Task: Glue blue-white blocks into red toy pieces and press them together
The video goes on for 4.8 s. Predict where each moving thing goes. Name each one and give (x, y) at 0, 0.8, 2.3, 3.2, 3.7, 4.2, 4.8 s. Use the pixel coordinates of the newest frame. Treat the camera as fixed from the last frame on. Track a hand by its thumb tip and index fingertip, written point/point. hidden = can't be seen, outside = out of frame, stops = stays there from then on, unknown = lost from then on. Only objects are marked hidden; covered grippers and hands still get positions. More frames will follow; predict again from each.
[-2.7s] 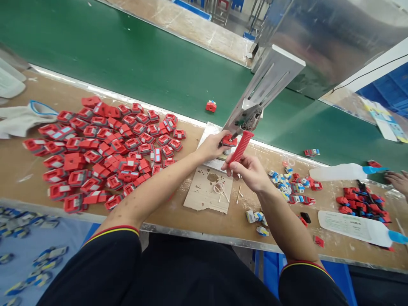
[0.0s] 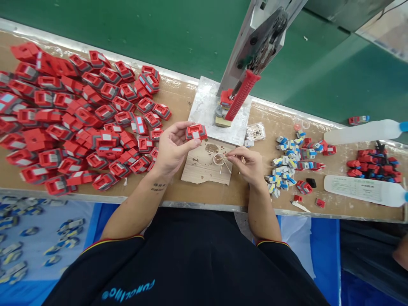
red toy piece: (196, 133) (199, 136) (214, 154) (210, 153) (205, 143) (207, 144) (212, 151)
cotton swab: (226, 157) (232, 153) (225, 150) (231, 149) (225, 157) (230, 155) (227, 151)
left hand: (202, 143)/(192, 126) (208, 146)/(199, 130) (218, 164)/(218, 149) (217, 161)/(216, 149) (214, 153)/(209, 140) (214, 153)/(210, 141) (216, 159)/(217, 148)
right hand: (225, 155)/(225, 158) (232, 151)/(233, 152) (235, 147)/(234, 148) (234, 147)/(235, 150) (221, 157)/(222, 161) (231, 154)/(233, 157) (229, 152)/(232, 153)

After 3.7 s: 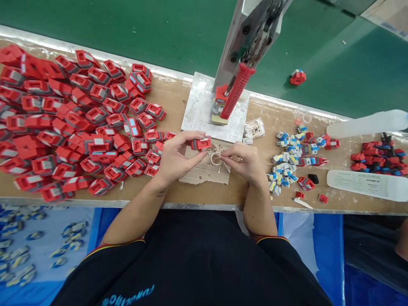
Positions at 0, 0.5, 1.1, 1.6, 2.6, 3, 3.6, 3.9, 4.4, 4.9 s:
red toy piece: (201, 144) (203, 145) (209, 151) (208, 151) (206, 150) (204, 146) (194, 139) (200, 147) (208, 155) (207, 155)
blue-white block: hidden hidden hidden hidden hidden hidden (284, 141) (284, 147) (252, 158) (232, 162)
left hand: (211, 153)/(205, 140) (210, 153)/(207, 141) (213, 159)/(214, 148) (214, 158)/(214, 148) (211, 158)/(214, 147) (210, 156)/(202, 141) (193, 145)/(189, 123) (199, 150)/(201, 130) (204, 162)/(213, 142) (214, 169)/(204, 148)
right hand: (218, 157)/(220, 160) (229, 154)/(231, 156) (226, 153)/(229, 153) (226, 153)/(230, 153) (231, 150)/(233, 153) (223, 164)/(220, 167) (282, 146)/(276, 141) (284, 147)/(283, 141) (259, 171)/(258, 162) (220, 171)/(232, 152)

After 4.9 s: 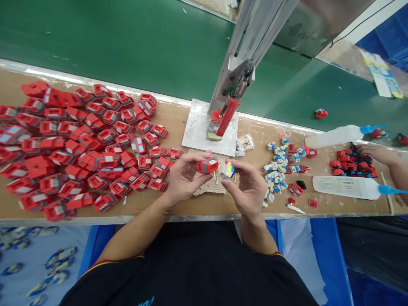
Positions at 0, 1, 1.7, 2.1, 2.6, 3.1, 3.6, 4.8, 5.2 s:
red press lever handle: (228, 116) (228, 116) (228, 116) (228, 116) (228, 116) (228, 116) (228, 116) (228, 116) (235, 125)
red toy piece: (207, 166) (219, 180) (226, 183) (232, 190) (230, 188) (231, 187) (229, 181) hidden (168, 120)
blue-white block: (228, 170) (226, 192) (230, 199) (238, 208) (236, 207) (238, 204) (236, 198) hidden hidden
left hand: (214, 178)/(205, 159) (213, 188)/(216, 189) (223, 212)/(222, 175) (230, 217)/(229, 181) (227, 214)/(226, 177) (229, 211)/(231, 179) (227, 205)/(227, 173) (189, 128)/(193, 101) (216, 124)/(221, 113)
right hand: (219, 178)/(228, 162) (208, 207)/(223, 163) (219, 214)/(227, 170) (231, 222)/(232, 178) (228, 216)/(225, 176) (228, 215)/(227, 177) (227, 209)/(230, 174) (226, 152)/(225, 132) (227, 156)/(219, 139)

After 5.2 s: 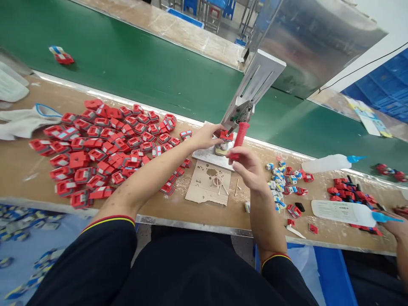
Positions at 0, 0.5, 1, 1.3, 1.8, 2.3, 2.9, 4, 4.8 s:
red press lever handle: (239, 141) (287, 52) (289, 52) (289, 52) (289, 52) (289, 52) (289, 52) (266, 114) (252, 132)
red toy piece with block fitted: (226, 137) (223, 134) (217, 157) (219, 167) (228, 163) (262, 132) (293, 141) stops
red toy piece: (186, 134) (186, 134) (186, 134) (186, 134) (186, 134) (186, 134) (210, 127) (225, 135) (226, 136)
blue-white block: hidden hidden (192, 139) (192, 139) (192, 139) (188, 139) (214, 136) (224, 144) (225, 145)
left hand: (223, 142)/(227, 133) (219, 137)/(223, 133) (215, 160)/(215, 154) (216, 175)/(225, 169) (216, 164)/(221, 147) (188, 143)/(186, 137) (215, 144)/(210, 125) (224, 142)/(226, 133) (226, 143)/(227, 133)
right hand: (231, 163)/(227, 151) (328, 13)/outside (212, 179)/(222, 148) (213, 179)/(236, 158) (225, 178)/(239, 156) (255, 135)/(260, 127) (283, 87)/(286, 70) (259, 116)/(265, 83) (248, 136)/(255, 109)

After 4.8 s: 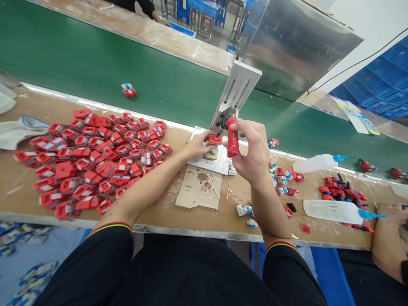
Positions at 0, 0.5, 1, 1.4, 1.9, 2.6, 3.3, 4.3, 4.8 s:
red press lever handle: (233, 138) (228, 143) (220, 145) stops
left hand: (215, 147)/(216, 137) (215, 147)/(217, 137) (215, 148)/(217, 140) (213, 148)/(216, 140) (212, 149)/(215, 138) (212, 150)/(215, 135) (188, 166)/(184, 159) (174, 169)/(172, 168) (177, 165)/(179, 160)
right hand: (229, 141)/(229, 116) (235, 149)/(230, 138) (209, 158)/(211, 158) (209, 156)/(210, 156) (210, 152)/(214, 150) (216, 155)/(216, 145) (219, 174)/(222, 162) (212, 199)/(211, 193) (215, 181)/(214, 185)

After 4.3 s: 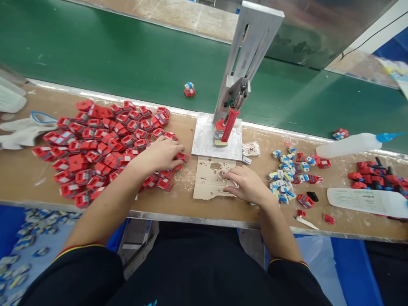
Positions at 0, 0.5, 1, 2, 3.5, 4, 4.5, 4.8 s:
cotton swab: hidden (225, 173) (229, 170) (218, 167) (226, 173) (226, 173) (223, 168) (219, 169)
red toy piece: (180, 157) (176, 152) (206, 161) (211, 171) (202, 159) (206, 160) (211, 166) (212, 167)
left hand: (180, 158)/(178, 158) (182, 154)/(184, 149) (212, 171)/(208, 157) (219, 181)/(215, 168) (209, 167)/(205, 155) (211, 169)/(207, 155) (216, 174)/(215, 164) (217, 173)/(216, 166)
right hand: (221, 189)/(220, 182) (224, 169)/(222, 174) (230, 169)/(230, 173) (222, 166)/(228, 167) (227, 173)/(228, 176) (226, 171)/(227, 174) (226, 166)/(231, 169) (222, 167)/(227, 169)

